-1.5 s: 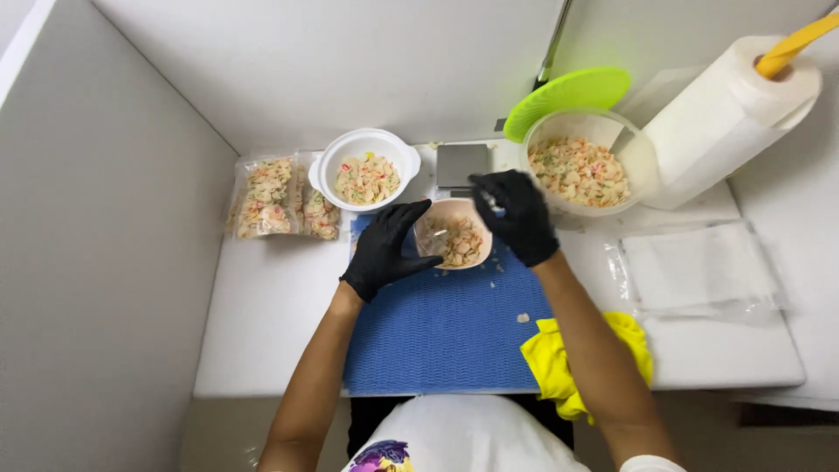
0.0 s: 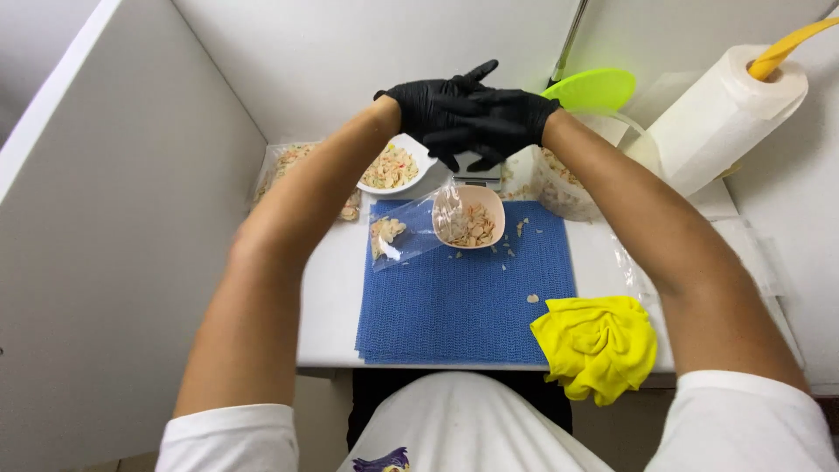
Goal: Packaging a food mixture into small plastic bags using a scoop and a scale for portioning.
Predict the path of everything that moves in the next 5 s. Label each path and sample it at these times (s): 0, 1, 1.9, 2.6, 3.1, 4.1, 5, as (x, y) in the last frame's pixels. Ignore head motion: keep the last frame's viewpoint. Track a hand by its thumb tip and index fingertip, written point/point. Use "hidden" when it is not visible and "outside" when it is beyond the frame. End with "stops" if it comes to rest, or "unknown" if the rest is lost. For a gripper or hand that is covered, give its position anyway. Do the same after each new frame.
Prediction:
small clear plastic bag, partly filled: (414, 228) (414, 228) (414, 228) (409, 215) stops
left hand: (460, 171)/(505, 126) (454, 81)/(512, 35) (441, 159)/(431, 105) (447, 231)/(432, 170) (447, 215)/(437, 161) (451, 223)/(436, 167) (450, 223)/(438, 171)
right hand: (471, 167)/(434, 137) (474, 101)/(449, 38) (500, 127)/(512, 88) (463, 226)/(467, 221) (466, 175)/(470, 170) (462, 201)/(460, 189) (465, 191)/(463, 179)

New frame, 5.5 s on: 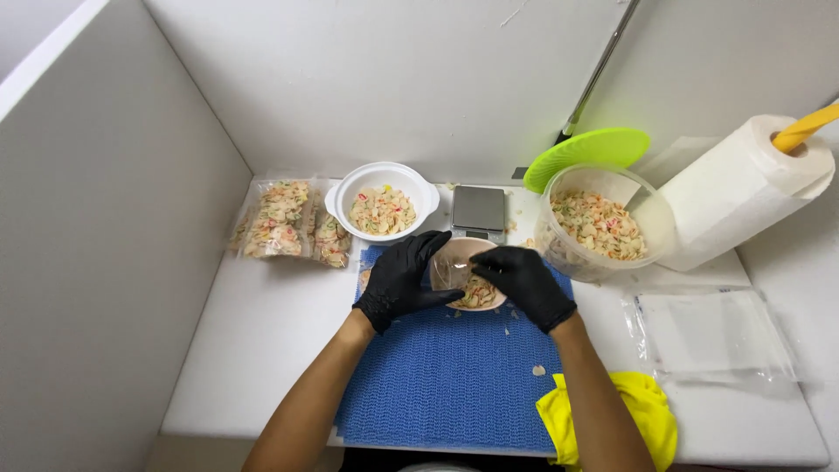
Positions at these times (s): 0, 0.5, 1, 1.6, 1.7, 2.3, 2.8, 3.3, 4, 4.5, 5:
right hand: (470, 268)/(469, 263) (472, 281)/(475, 263) (477, 259)/(473, 246) (467, 284)/(464, 279) (469, 276)/(464, 271) (461, 289)/(461, 278) (478, 258)/(487, 249) (464, 285)/(459, 278) (471, 292)/(462, 282) (476, 249)/(474, 237) (471, 275)/(467, 265)

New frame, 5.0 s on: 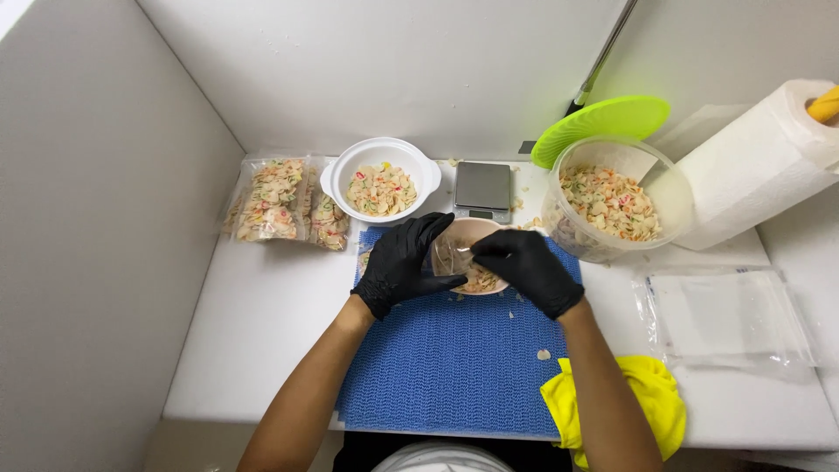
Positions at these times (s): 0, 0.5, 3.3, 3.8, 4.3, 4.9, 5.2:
right hand: (472, 259)/(468, 249) (491, 221)/(495, 210) (475, 257)/(474, 252) (483, 241)/(476, 231) (443, 283)/(456, 268) (481, 224)/(483, 212) (477, 242)/(474, 235)

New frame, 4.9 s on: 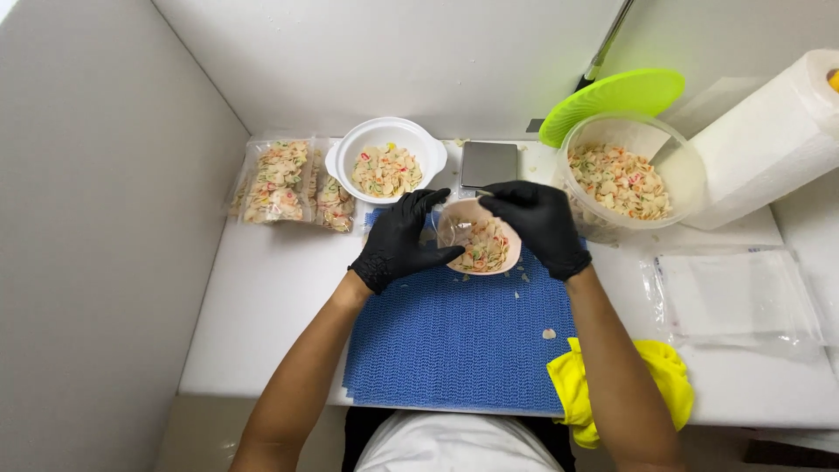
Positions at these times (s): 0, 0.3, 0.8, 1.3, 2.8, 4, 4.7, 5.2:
small clear plastic bag, partly filled: (417, 237) (416, 235) (420, 239) (419, 242) (419, 243) (418, 244) (422, 254) (422, 254)
left hand: (462, 249)/(449, 188) (461, 247)/(449, 188) (465, 250)/(452, 192) (462, 250)/(452, 193) (466, 256)/(457, 198) (468, 255)/(457, 197) (443, 190)/(414, 214) (460, 219)/(447, 176)
right hand: (484, 204)/(486, 192) (479, 223)/(476, 215) (477, 234)/(478, 231) (469, 260)/(466, 247) (474, 238)/(470, 233) (482, 259)/(477, 242) (473, 250)/(469, 243) (472, 248)/(472, 243)

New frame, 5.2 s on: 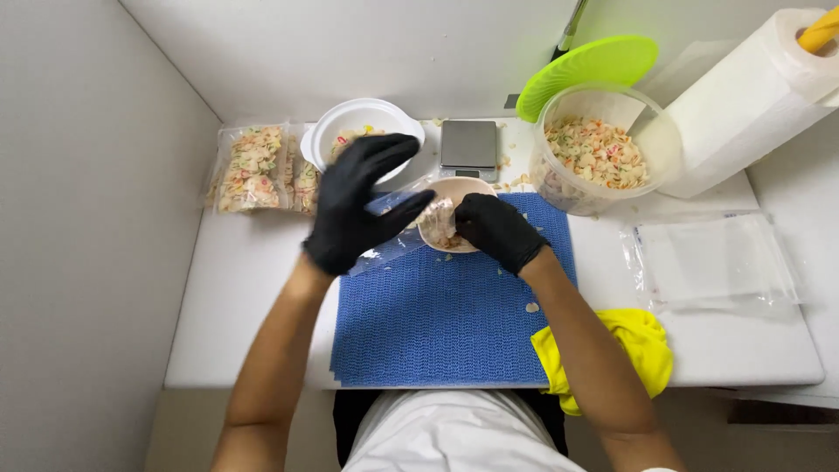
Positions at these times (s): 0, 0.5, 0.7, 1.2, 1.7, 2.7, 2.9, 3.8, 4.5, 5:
left hand: (433, 193)/(417, 148) (345, 262)/(318, 177) (403, 245)/(376, 155) (448, 239)/(429, 167) (448, 240)/(430, 174) (447, 231)/(426, 173) stops
right hand: (454, 226)/(454, 222) (456, 217)/(454, 217) (469, 204)/(465, 201) (466, 195)/(466, 185) (458, 221)/(453, 213) (458, 218)/(453, 211) (461, 192)/(461, 181) (455, 216)/(456, 209) (459, 216)/(457, 203) (457, 189)/(456, 178)

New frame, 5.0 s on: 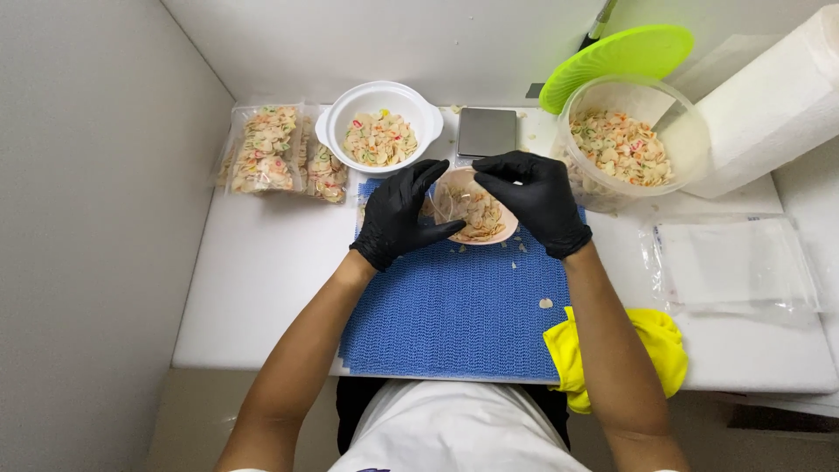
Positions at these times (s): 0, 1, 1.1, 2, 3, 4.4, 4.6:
right hand: (477, 178)/(477, 166) (468, 223)/(465, 204) (468, 216)/(467, 210) (471, 207)/(466, 198) (474, 205)/(469, 197) (466, 194)/(455, 183) (468, 213)/(465, 199)

